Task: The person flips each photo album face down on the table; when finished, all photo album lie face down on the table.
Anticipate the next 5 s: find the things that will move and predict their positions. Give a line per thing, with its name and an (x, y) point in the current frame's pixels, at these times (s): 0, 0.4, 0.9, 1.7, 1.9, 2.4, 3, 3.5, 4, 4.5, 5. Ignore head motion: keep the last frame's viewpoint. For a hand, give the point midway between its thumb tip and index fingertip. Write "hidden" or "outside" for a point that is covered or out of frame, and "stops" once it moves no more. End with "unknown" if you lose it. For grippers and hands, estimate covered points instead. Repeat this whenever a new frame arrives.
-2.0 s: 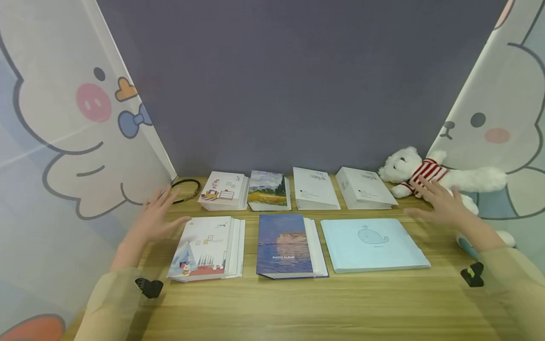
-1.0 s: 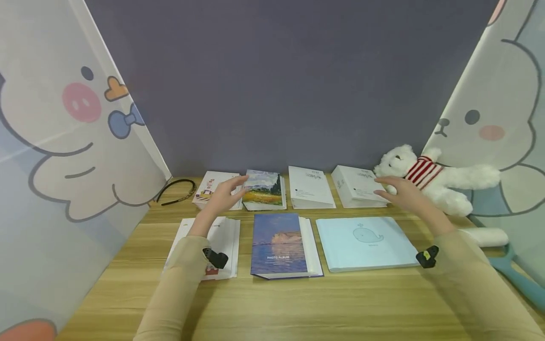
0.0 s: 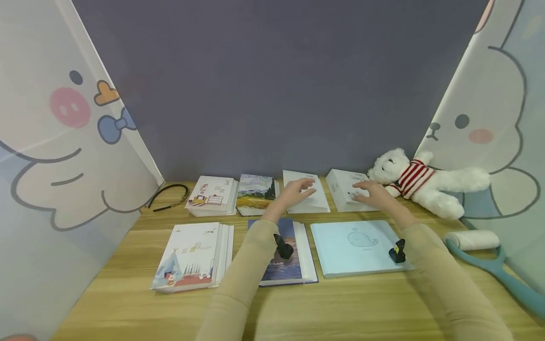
white photo album with gray lettering: (350, 189) (350, 189) (350, 189) (347, 189) (347, 187) (348, 183) (344, 182) (343, 181) (353, 181) stops
left hand: (317, 186) (333, 192) (339, 200) (341, 201) (338, 197) (340, 191) (337, 182) (338, 182) (353, 192) (360, 198) (359, 204)
right hand: (357, 193) (353, 199) (352, 200) (353, 201) (353, 196) (355, 188) (353, 182) (353, 179) (368, 178) (372, 176) (378, 177)

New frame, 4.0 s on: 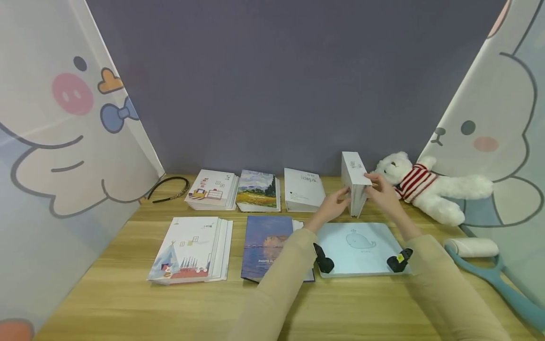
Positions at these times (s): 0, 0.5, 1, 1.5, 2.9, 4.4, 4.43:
left hand: (354, 193) (361, 200) (359, 206) (354, 207) (346, 200) (292, 196) (293, 196)
right hand: (370, 180) (374, 178) (380, 180) (385, 188) (382, 191) (315, 204) (316, 204)

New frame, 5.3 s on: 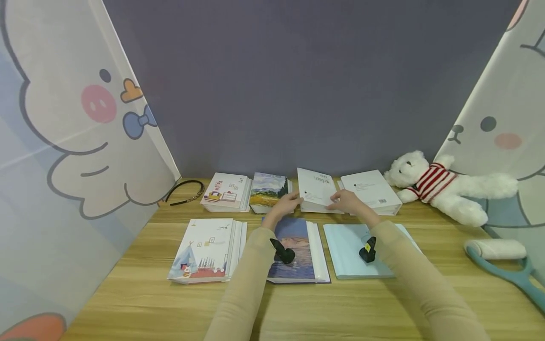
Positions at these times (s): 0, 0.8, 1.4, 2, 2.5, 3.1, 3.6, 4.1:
left hand: (303, 195) (301, 189) (305, 194) (309, 191) (312, 187) (316, 197) (312, 202) (304, 201)
right hand: (331, 204) (317, 197) (318, 190) (318, 177) (323, 179) (337, 181) (342, 186) (343, 195)

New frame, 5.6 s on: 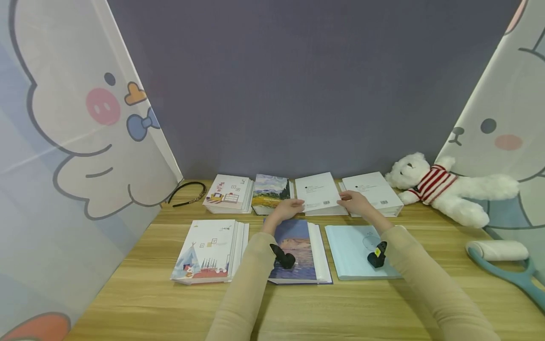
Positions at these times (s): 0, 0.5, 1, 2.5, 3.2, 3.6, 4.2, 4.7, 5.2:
photo album with wheat field painting: (271, 193) (271, 193) (271, 193) (271, 193) (270, 190) (269, 187) (268, 184) stops
left hand: (305, 206) (303, 203) (280, 191) (252, 203) (249, 197) (248, 193) (251, 190) (254, 186) (260, 192)
right hand: (341, 199) (342, 195) (314, 186) (280, 209) (276, 207) (271, 203) (269, 193) (269, 179) (268, 184)

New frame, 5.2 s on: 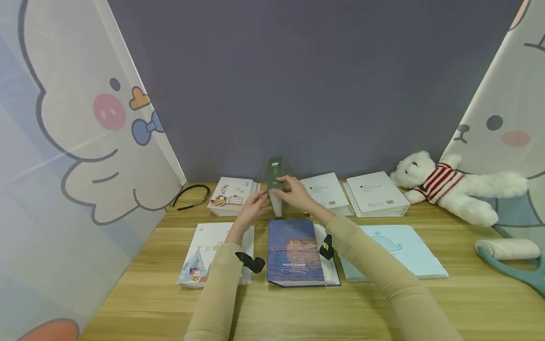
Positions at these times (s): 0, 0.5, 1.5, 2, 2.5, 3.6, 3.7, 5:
left hand: (265, 194) (273, 199) (263, 209) (259, 208) (262, 207) (264, 207) (264, 207) (205, 198)
right hand: (273, 186) (284, 184) (291, 197) (286, 197) (290, 201) (291, 202) (291, 202) (247, 196)

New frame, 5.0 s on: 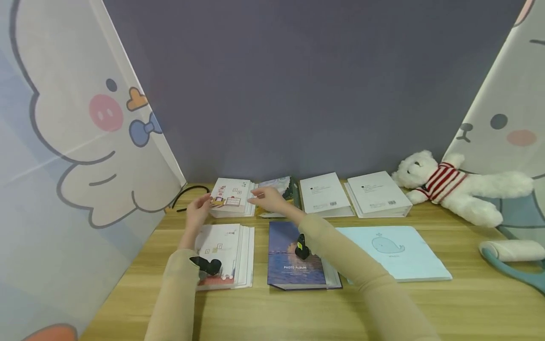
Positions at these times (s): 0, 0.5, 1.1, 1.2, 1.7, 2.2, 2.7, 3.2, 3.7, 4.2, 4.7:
small pink-white cartoon photo album: (232, 195) (231, 196) (232, 195) (231, 195) (228, 190) (225, 188) (225, 186) (224, 186) (227, 186) (230, 188) (239, 188)
left hand: (204, 199) (200, 204) (205, 208) (204, 207) (200, 197) (199, 189) (198, 191) (203, 189) (208, 190) (215, 194) (224, 201)
right hand: (247, 198) (231, 201) (233, 214) (232, 215) (229, 213) (221, 205) (216, 197) (217, 193) (223, 191) (230, 182) (239, 186)

